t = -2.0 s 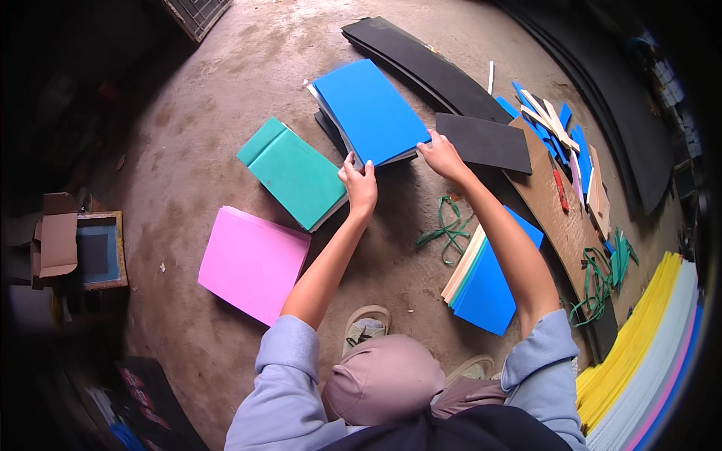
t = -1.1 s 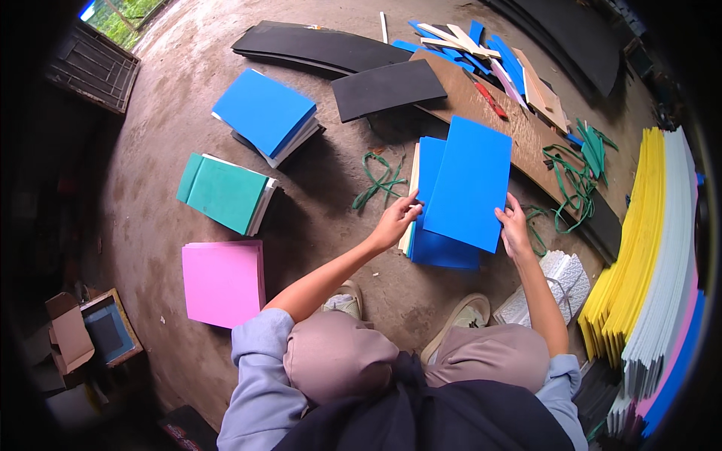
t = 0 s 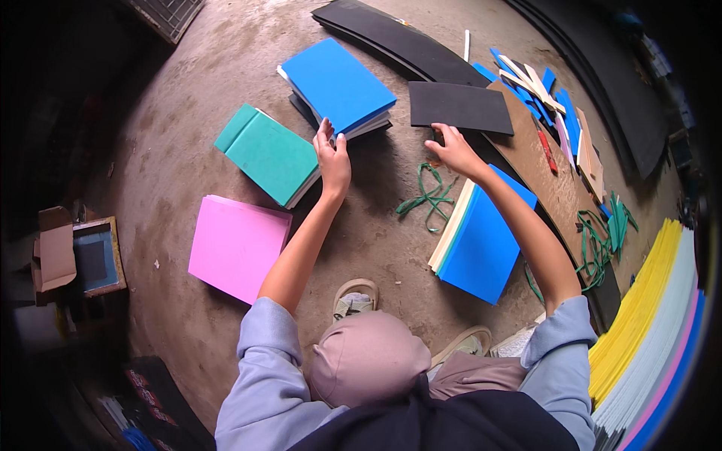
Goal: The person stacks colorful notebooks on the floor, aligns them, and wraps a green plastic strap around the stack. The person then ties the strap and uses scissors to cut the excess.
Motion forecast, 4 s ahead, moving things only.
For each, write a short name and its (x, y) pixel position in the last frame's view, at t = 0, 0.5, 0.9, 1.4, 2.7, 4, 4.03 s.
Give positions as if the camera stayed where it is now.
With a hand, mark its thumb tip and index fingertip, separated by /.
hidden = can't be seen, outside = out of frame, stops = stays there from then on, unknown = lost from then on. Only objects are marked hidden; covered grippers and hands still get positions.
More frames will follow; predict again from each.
blue foam sheets: (336, 86) (334, 88) (337, 88) (421, 123) (556, 202) (483, 257) (483, 257)
left hand: (341, 134)/(327, 120) (323, 108)/(328, 116) (357, 113)/(337, 118) (401, 147)/(396, 137) (510, 185)/(506, 165) (333, 122)/(319, 119) (336, 122)/(322, 120)
right hand: (425, 143)/(435, 126) (393, 95)/(401, 102) (384, 93)/(407, 87) (454, 133)/(464, 124) (560, 225)/(561, 213) (395, 101)/(405, 93) (392, 102)/(402, 92)

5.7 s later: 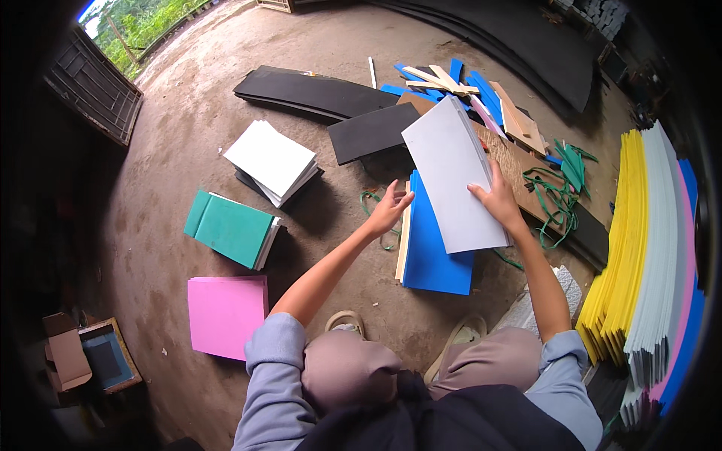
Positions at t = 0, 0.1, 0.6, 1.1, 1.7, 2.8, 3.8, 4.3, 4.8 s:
white foam sheets: (455, 177) (461, 155) (477, 154) (447, 226) (442, 245) (442, 245) (442, 245) (442, 245) hidden
white foam sheets: (270, 158) (270, 158) (270, 158) (270, 158) (269, 154) (279, 156) (485, 138) (489, 185) (449, 219)
left hand: (411, 189)/(401, 177) (424, 172)/(416, 156) (435, 195)/(428, 165) (424, 252)/(409, 224) (275, 177)/(268, 178) (277, 172)/(273, 184) (446, 147)/(433, 120) (441, 186)/(437, 163) (412, 216)/(394, 189)
right hand: (475, 184)/(489, 159) (481, 180)/(494, 158) (483, 194)/(494, 176) (458, 253)/(481, 230) (343, 145)/(348, 127) (308, 151)/(327, 147) (490, 172)/(501, 149) (496, 185)/(504, 171) (464, 208)/(489, 181)

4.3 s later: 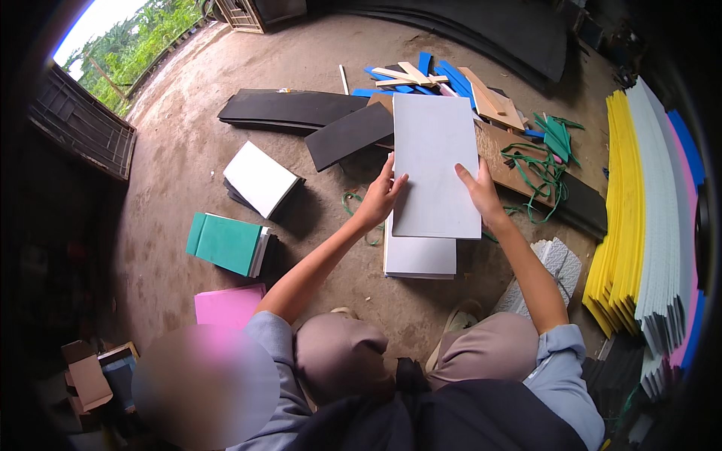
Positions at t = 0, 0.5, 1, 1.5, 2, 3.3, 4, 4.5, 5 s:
white foam sheets: (435, 166) (411, 208) (335, 184) (335, 184) (335, 184) hidden hidden hidden hidden
white and black foam sheets: (261, 178) (261, 178) (280, 174) (288, 175) (305, 159) (426, 209) (448, 186) stops
black foam sheets: hidden hidden hidden hidden (259, 186) (259, 186) (268, 177) (279, 180) (280, 172)
left hand: (404, 178)/(399, 157) (385, 212)/(365, 189) (263, 191)/(247, 202) (270, 187)/(259, 203) (269, 176)/(277, 182) (408, 205)/(386, 182) (260, 186)/(254, 197) (276, 191)/(272, 213) (264, 184)/(256, 196)
right hand: (457, 166)/(466, 152) (437, 196)/(458, 166) (293, 175)/(302, 158) (296, 174)/(304, 166) (301, 152)/(316, 138) (444, 213)/(466, 189) (308, 176)/(309, 167) (299, 179)/(310, 165) (301, 177)/(313, 172)

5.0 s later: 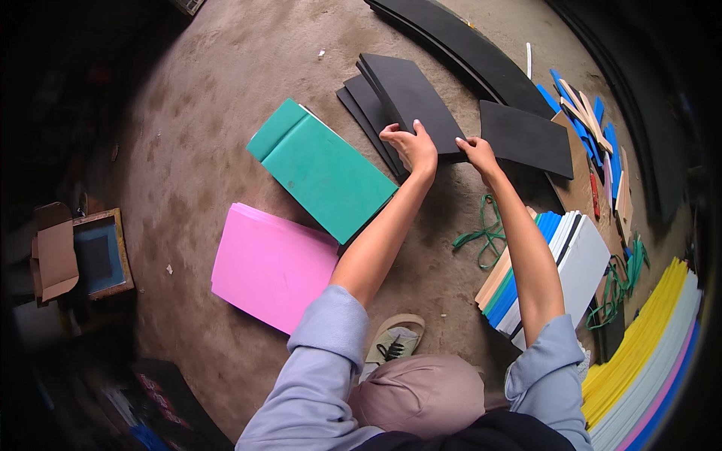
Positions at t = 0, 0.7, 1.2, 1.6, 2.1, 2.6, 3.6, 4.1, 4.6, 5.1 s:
black foam sheets: (413, 104) (601, 243) (605, 195) (596, 216) (554, 246) (527, 250) (556, 282) (563, 295) (574, 319) (543, 304)
multicolored stack of foam sheets: (541, 271) (541, 271) (541, 271) (541, 271) (541, 271) (541, 271) (541, 271) (545, 285) (553, 299) (532, 288)
left hand: (418, 122)/(394, 128) (556, 212)/(547, 192) (619, 234)/(615, 198) (608, 260)/(625, 233) (580, 264)/(574, 235) (554, 266)/(548, 233) (485, 255)/(486, 248) (511, 260)/(494, 248) (536, 283)/(532, 249) (527, 277)/(521, 238)
right hand: (455, 140)/(464, 140) (617, 282)/(639, 270) (625, 309)/(641, 283) (622, 296)/(640, 280) (603, 292)/(612, 281) (570, 289)/(580, 285) (546, 284)/(583, 263) (563, 301)/(594, 277) (586, 327)/(605, 311) (557, 310)/(566, 298)

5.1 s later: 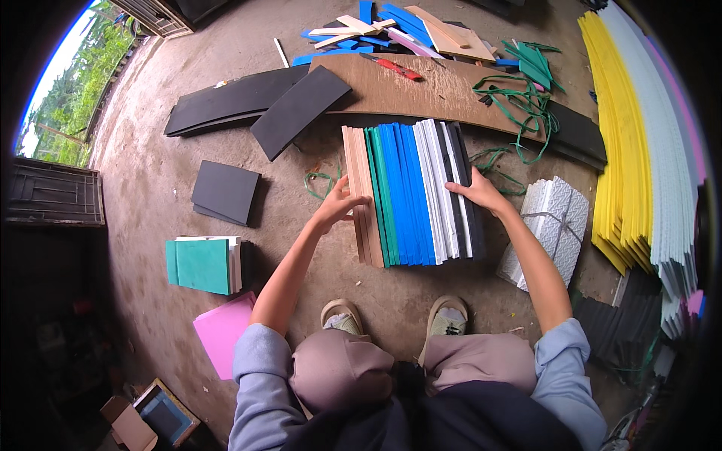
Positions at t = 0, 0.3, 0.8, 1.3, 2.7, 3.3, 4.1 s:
black foam sheets: (466, 189) (470, 199) (486, 165) (479, 146) (485, 185) (489, 169) (399, 184)
multicolored stack of foam sheets: (412, 195) (408, 205) (410, 175) (403, 162) (427, 197) (441, 186) (396, 189)
left hand: (369, 199)/(349, 177) (371, 219)/(346, 182) (367, 229)/(329, 191) (364, 213)/(327, 176) (379, 192)/(377, 199) (400, 183)/(395, 186) (318, 169)/(340, 175)
right hand: (446, 187)/(463, 166) (451, 199)/(482, 169) (453, 218)/(475, 183) (458, 204)/(468, 180) (481, 191)/(491, 185) (473, 175)/(504, 159) (487, 190)/(478, 180)

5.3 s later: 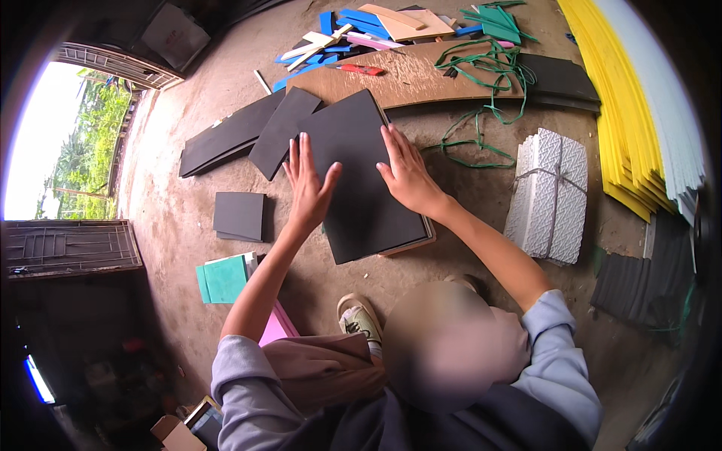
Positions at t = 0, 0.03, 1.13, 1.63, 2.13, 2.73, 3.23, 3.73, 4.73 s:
green plastic strap: (472, 147) (472, 147) (472, 147) (463, 154) (319, 201) (328, 195) (274, 191) (357, 124) (384, 129)
left hand: (333, 166)/(295, 137) (345, 166)/(307, 134) (387, 171)/(359, 129) (390, 166)/(360, 127) (271, 166)/(272, 155) (332, 196)/(328, 194) (241, 180)/(247, 191) (336, 131)/(344, 138) (314, 124)/(320, 127)
right hand: (376, 165)/(388, 126) (382, 163)/(393, 127) (440, 181)/(434, 172) (456, 168)/(471, 167) (340, 171)/(354, 165) (353, 171)/(360, 172) (345, 169)/(354, 170) (361, 113)/(344, 118) (442, 76)/(459, 91)

